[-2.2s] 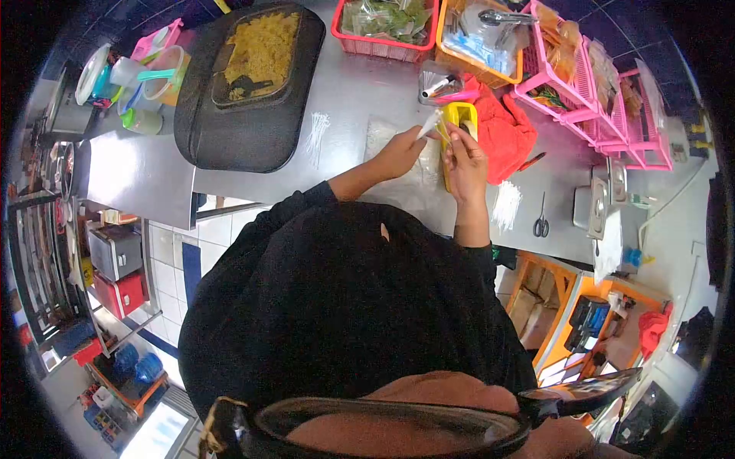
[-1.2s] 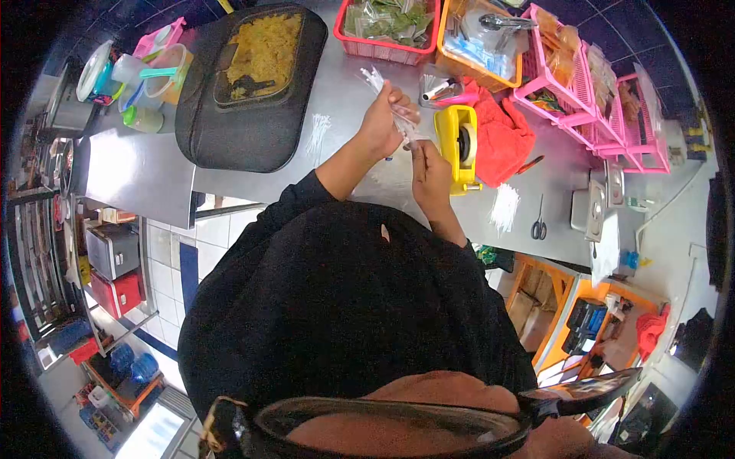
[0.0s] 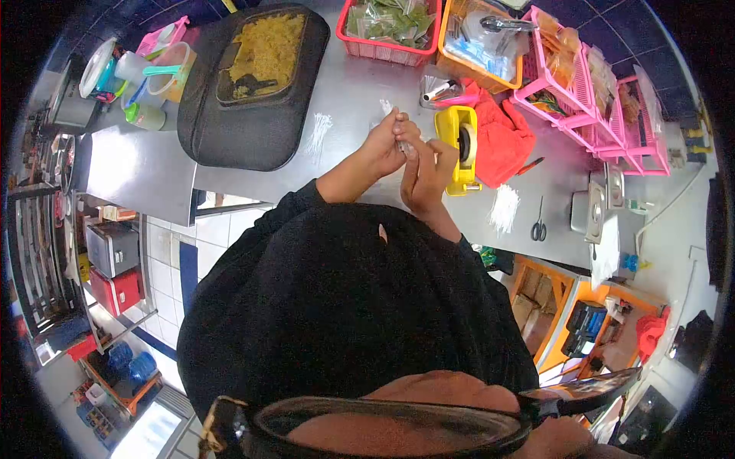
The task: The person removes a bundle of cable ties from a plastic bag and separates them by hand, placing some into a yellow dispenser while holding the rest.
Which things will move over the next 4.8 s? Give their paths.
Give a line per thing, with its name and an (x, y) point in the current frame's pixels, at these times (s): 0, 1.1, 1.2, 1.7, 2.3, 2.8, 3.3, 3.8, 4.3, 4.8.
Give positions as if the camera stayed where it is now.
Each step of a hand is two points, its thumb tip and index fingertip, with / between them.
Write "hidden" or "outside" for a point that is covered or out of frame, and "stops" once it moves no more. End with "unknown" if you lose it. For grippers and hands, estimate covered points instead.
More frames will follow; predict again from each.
bundle of white cable ties: (397, 129) (408, 180) (407, 172) (403, 154) (393, 147) (417, 162) (448, 165) (455, 143) (437, 138) (438, 146)
left hand: (393, 106)/(397, 118) (420, 187)/(416, 203) (413, 177)/(411, 193) (408, 159)/(404, 177) (400, 149)/(407, 161) (423, 167)/(431, 179) (452, 169)/(459, 178) (462, 152)/(469, 163) (441, 150)/(442, 166) (442, 154)/(442, 171)
right hand: (406, 157)/(415, 136) (425, 161)/(398, 154) (435, 145)/(408, 134) (411, 150)/(407, 152) (595, 277)/(547, 280) (619, 362)/(582, 362) (630, 361)/(606, 362) (536, 152)/(533, 151) (455, 146)/(452, 143) (461, 154)/(459, 154)

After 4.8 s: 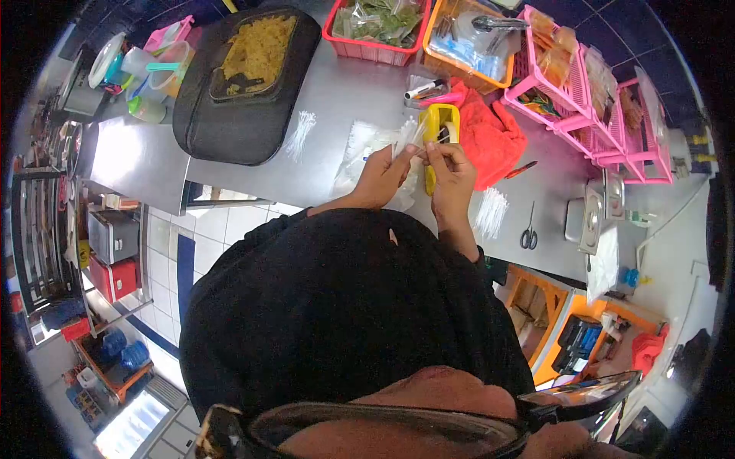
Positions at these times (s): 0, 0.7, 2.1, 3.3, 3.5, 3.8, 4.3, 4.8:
bundle of white cable ties: (405, 140) (388, 132) (390, 176) (405, 161) (439, 134) (406, 132) stops
left hand: (410, 149)/(411, 167) (396, 139)/(410, 152) (397, 151)/(399, 158) (381, 134)/(419, 165) (386, 148)/(393, 156) (409, 164)/(411, 153) (405, 147)/(408, 167) (406, 145)/(409, 164)
right hand: (429, 148)/(428, 148) (458, 149)/(452, 141) (403, 181)/(398, 156) (393, 167)/(397, 148) (430, 132)/(420, 137) (400, 144)/(402, 154) (419, 141)/(418, 135) (426, 138)/(423, 137)

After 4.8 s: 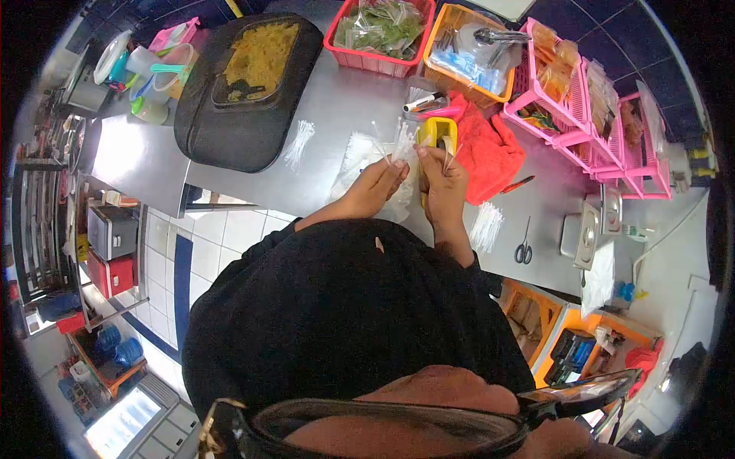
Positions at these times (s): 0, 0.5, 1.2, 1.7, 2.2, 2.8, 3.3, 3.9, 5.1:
bundle of white cable ties: (401, 145) (396, 146) (386, 141) (390, 144) (406, 155) (405, 154) (399, 156) (407, 165) (424, 182)
small bunch of white cable ties: (449, 157) (463, 160) (460, 175) (454, 163) (442, 155) (456, 166) (464, 161) (459, 157) (463, 155)
left hand: (401, 161)/(403, 179) (398, 162)/(402, 178) (390, 157)/(395, 175) (393, 161)/(397, 180) (405, 171)/(405, 188) (404, 170)/(405, 189) (401, 171)/(400, 191) (404, 175)/(396, 198) (417, 191)/(411, 213)
right hand: (420, 154)/(418, 153) (441, 151)/(438, 149) (462, 159)/(452, 149) (446, 161)/(436, 146) (428, 158)/(417, 141) (440, 157)/(429, 158) (481, 146)/(464, 150) (447, 150)/(436, 146) (439, 158)/(434, 157)

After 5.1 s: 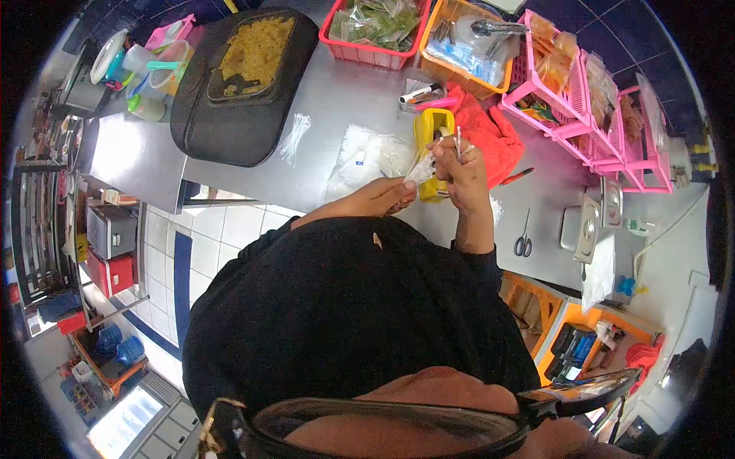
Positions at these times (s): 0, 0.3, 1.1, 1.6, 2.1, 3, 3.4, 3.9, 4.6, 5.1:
bundle of white cable ties: (420, 172) (422, 177) (423, 182) (423, 182) (422, 184) (427, 203) (424, 191) (404, 145) (385, 139) (395, 143)
small bunch of white cable ties: (459, 145) (459, 147) (458, 155) (468, 147) (458, 156) (457, 169) (473, 145) (440, 142) (450, 153) (434, 152)
left hand: (413, 182)/(407, 204) (416, 190)/(407, 211) (417, 195)/(407, 215) (419, 196)/(407, 215) (416, 196)/(406, 216) (419, 212)/(411, 232) (415, 202)/(405, 222) (400, 154)/(408, 172) (389, 151)/(391, 174) (396, 157)/(401, 176)
right hand: (436, 148)/(430, 147) (441, 153)/(429, 150) (438, 158)/(431, 160) (448, 151)/(442, 157) (449, 157)/(427, 152) (451, 177)/(442, 178) (480, 145)/(466, 146) (419, 145)/(413, 146) (457, 135)/(442, 146) (405, 153)/(403, 158)

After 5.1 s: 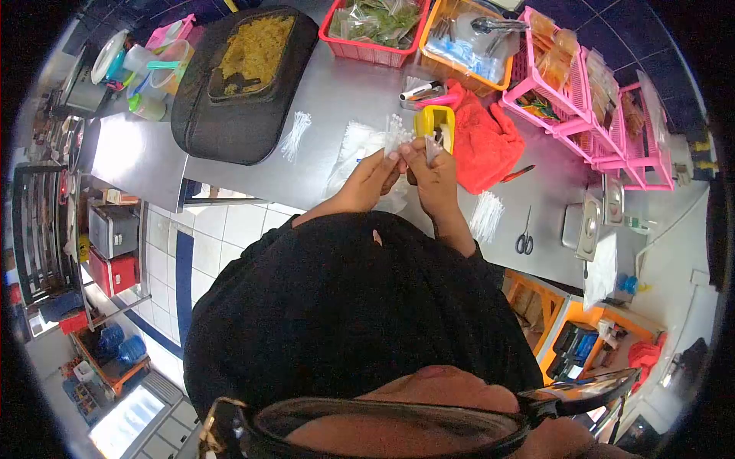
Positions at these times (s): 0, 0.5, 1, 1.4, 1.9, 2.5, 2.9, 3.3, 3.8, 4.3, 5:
small bunch of white cable ties: (433, 148) (458, 146) (440, 145) (442, 144) (451, 144) (463, 138) (482, 136) (460, 136) (443, 146) (449, 148) (454, 147)
right hand: (405, 149)/(403, 154) (444, 138)/(433, 138) (413, 146)/(414, 152) (419, 141)/(419, 146) (436, 139)/(432, 151) (456, 132)/(445, 138) (476, 126)/(467, 136) (454, 133)/(445, 140) (422, 142)/(411, 142) (426, 141)/(417, 140) (428, 138)/(419, 136)

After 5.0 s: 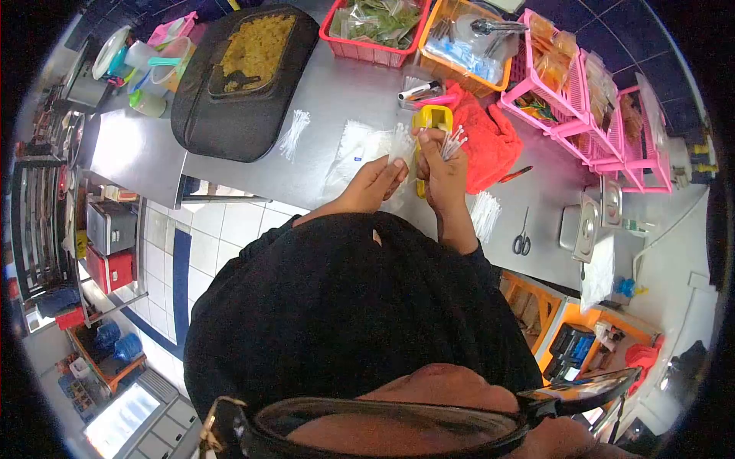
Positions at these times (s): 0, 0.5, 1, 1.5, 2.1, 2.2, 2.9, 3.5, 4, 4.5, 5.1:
bundle of white cable ties: (400, 146) (395, 142) (393, 141) (394, 141) (391, 139) (390, 138) (383, 133) (384, 135) (382, 136) (372, 130) (358, 124)
small bunch of white cable ties: (451, 145) (455, 132) (440, 153) (453, 140) (438, 152) (440, 152) (430, 152) (446, 137) (447, 142) (390, 204) (415, 173)
left hand: (400, 160)/(399, 181) (396, 158)/(402, 178) (394, 155)/(399, 177) (395, 157)/(402, 178) (391, 153)/(402, 173) (391, 153)/(402, 172) (386, 146)/(396, 164) (387, 148)/(399, 170) (385, 149)/(399, 169) (378, 138)/(395, 150) (364, 130)/(380, 147)
right hand: (425, 135)/(416, 134) (444, 132)/(436, 141) (410, 148)/(410, 150) (436, 139)/(427, 145) (406, 149)/(403, 150) (406, 149)/(405, 150) (399, 146)/(398, 147) (439, 133)/(425, 144) (426, 138)/(421, 146) (384, 177)/(380, 189) (394, 164)/(406, 181)

